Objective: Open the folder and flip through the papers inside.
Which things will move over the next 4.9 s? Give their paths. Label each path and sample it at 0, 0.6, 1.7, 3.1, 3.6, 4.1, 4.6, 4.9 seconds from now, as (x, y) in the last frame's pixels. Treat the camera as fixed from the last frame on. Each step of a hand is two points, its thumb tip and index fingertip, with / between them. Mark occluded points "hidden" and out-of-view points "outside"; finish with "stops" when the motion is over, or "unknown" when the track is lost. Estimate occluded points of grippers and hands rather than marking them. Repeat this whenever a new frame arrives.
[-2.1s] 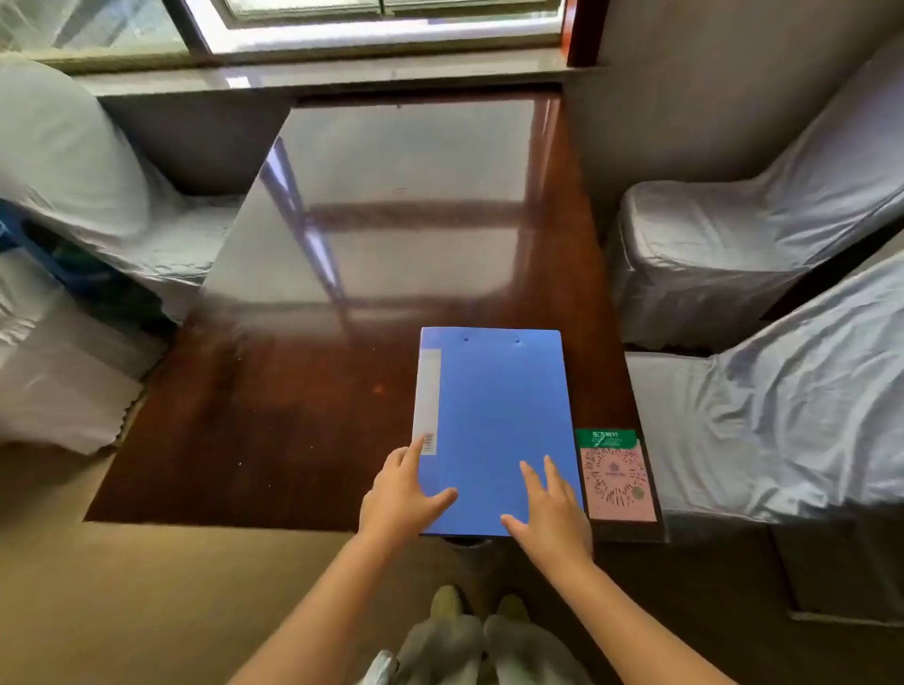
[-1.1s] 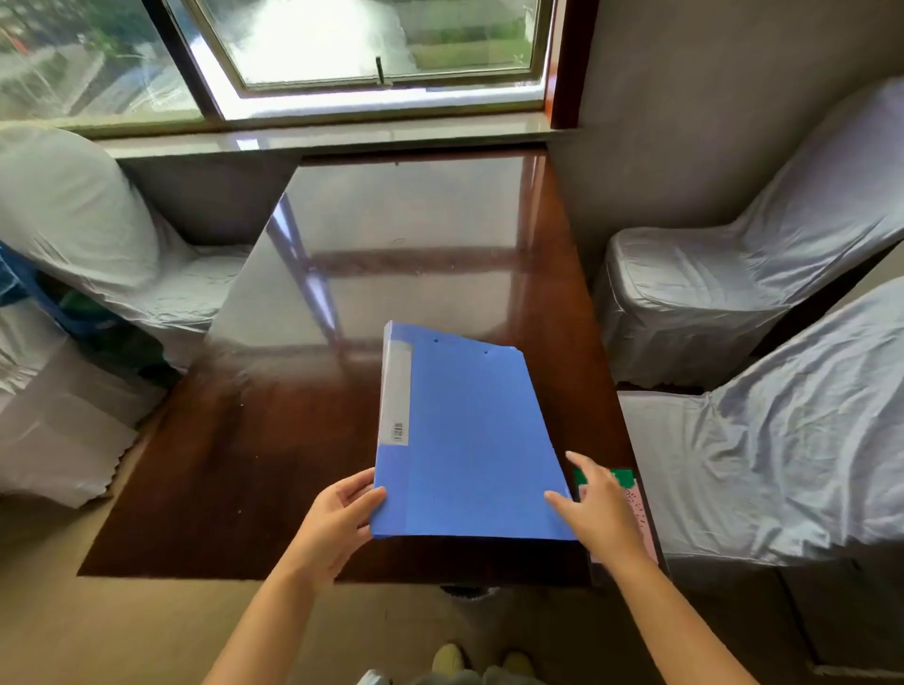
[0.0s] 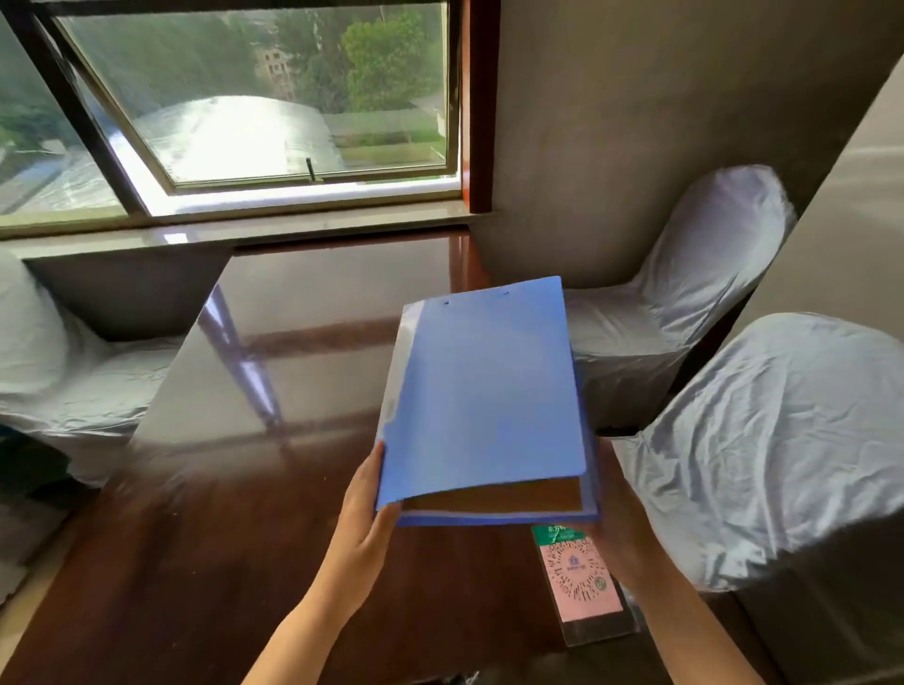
blue folder: (487, 403) (425, 395) (447, 398) (450, 400) (437, 400) (457, 401) (443, 395) (441, 389)
clipped paper menu pages: (494, 497) (541, 401) (547, 387) (489, 386) (479, 387) (508, 382) (491, 384) (489, 381)
left hand: (425, 517)/(393, 443) (404, 505)/(406, 476) (454, 520)/(451, 476) (436, 525)/(433, 479) (429, 520)/(423, 476) (451, 523)/(459, 498) (442, 519)/(435, 466) (440, 513)/(430, 461)
right hand: (577, 463)/(558, 442) (617, 494)/(615, 448) (489, 457)/(510, 404) (678, 472)/(683, 469) (707, 436)/(670, 412) (435, 495)/(429, 440) (620, 463)/(628, 405) (686, 485)/(684, 413)

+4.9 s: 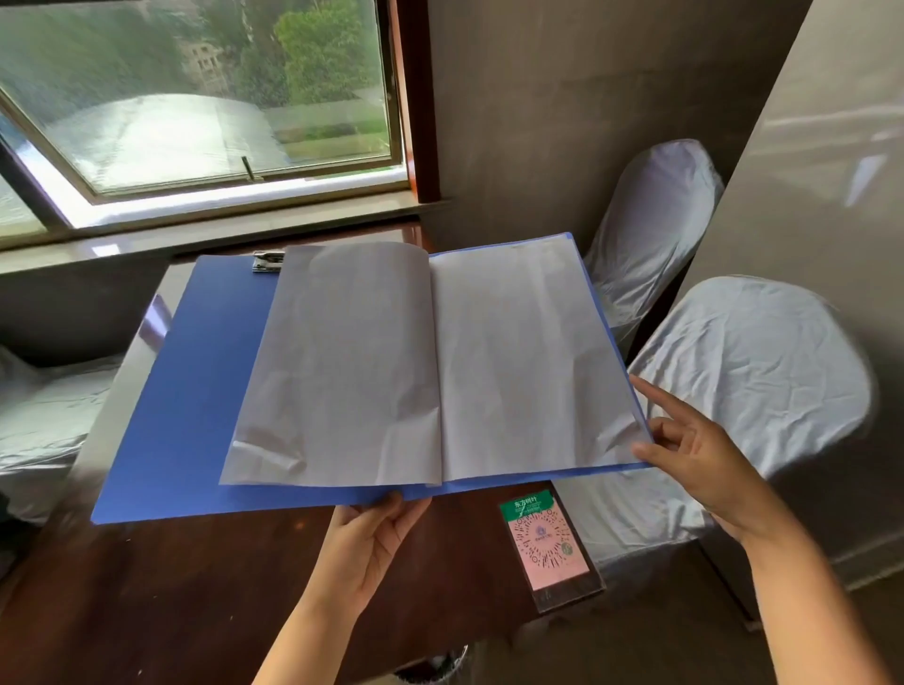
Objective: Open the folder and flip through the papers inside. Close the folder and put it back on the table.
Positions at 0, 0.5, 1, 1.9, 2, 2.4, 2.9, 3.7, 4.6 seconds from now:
blue folder: (391, 379) (392, 382) (396, 377) (412, 372) (412, 369) (400, 374) (396, 377) (425, 367) (415, 424)
clipped paper menu pages: (436, 366) (440, 372) (443, 362) (463, 357) (464, 359) (441, 364) (438, 365) (447, 368) hidden
left hand: (398, 500)/(385, 451) (403, 506)/(390, 456) (406, 497)/(392, 450) (413, 504)/(420, 466) (416, 501)/(419, 460) (402, 506)/(389, 455) (394, 504)/(381, 453) (365, 465)/(377, 476) (316, 501)/(338, 500)
right hand: (629, 445)/(622, 377) (624, 426)/(619, 420) (645, 383)/(642, 356) (396, 478)/(392, 430) (395, 474)/(385, 427) (623, 395)/(626, 363) (616, 420)/(611, 387) (579, 429)/(573, 380) (507, 445)/(497, 423)

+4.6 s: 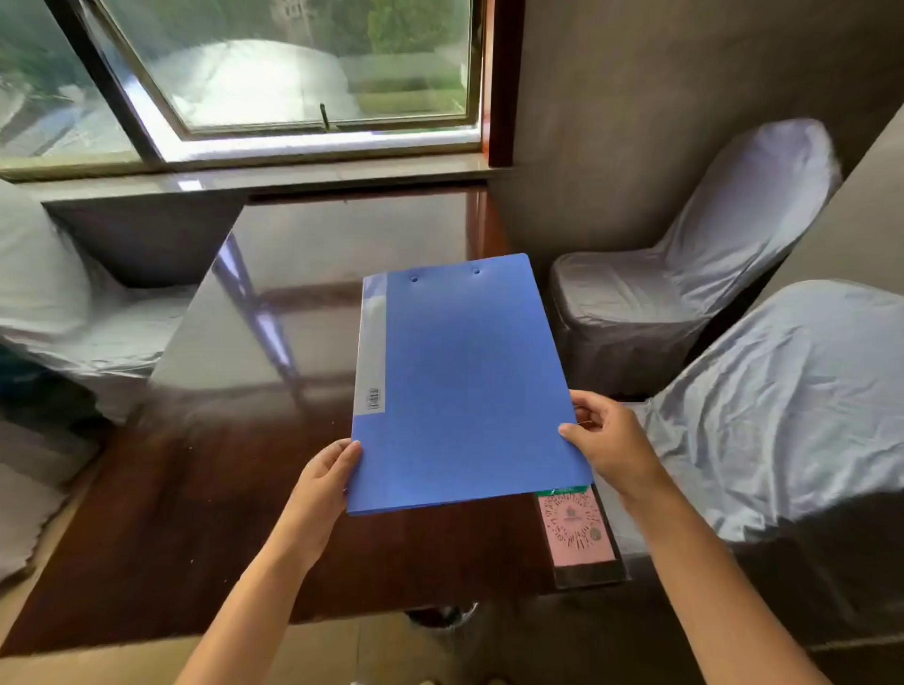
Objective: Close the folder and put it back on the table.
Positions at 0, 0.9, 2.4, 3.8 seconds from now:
blue folder: (463, 384) (438, 481) (453, 483) (454, 484)
left hand: (360, 441)/(381, 444) (360, 551)/(342, 515) (403, 626)/(410, 563) (400, 629)/(408, 569)
right hand: (555, 420)/(547, 396) (516, 536)/(524, 505) (526, 606)/(516, 561) (531, 605)/(518, 562)

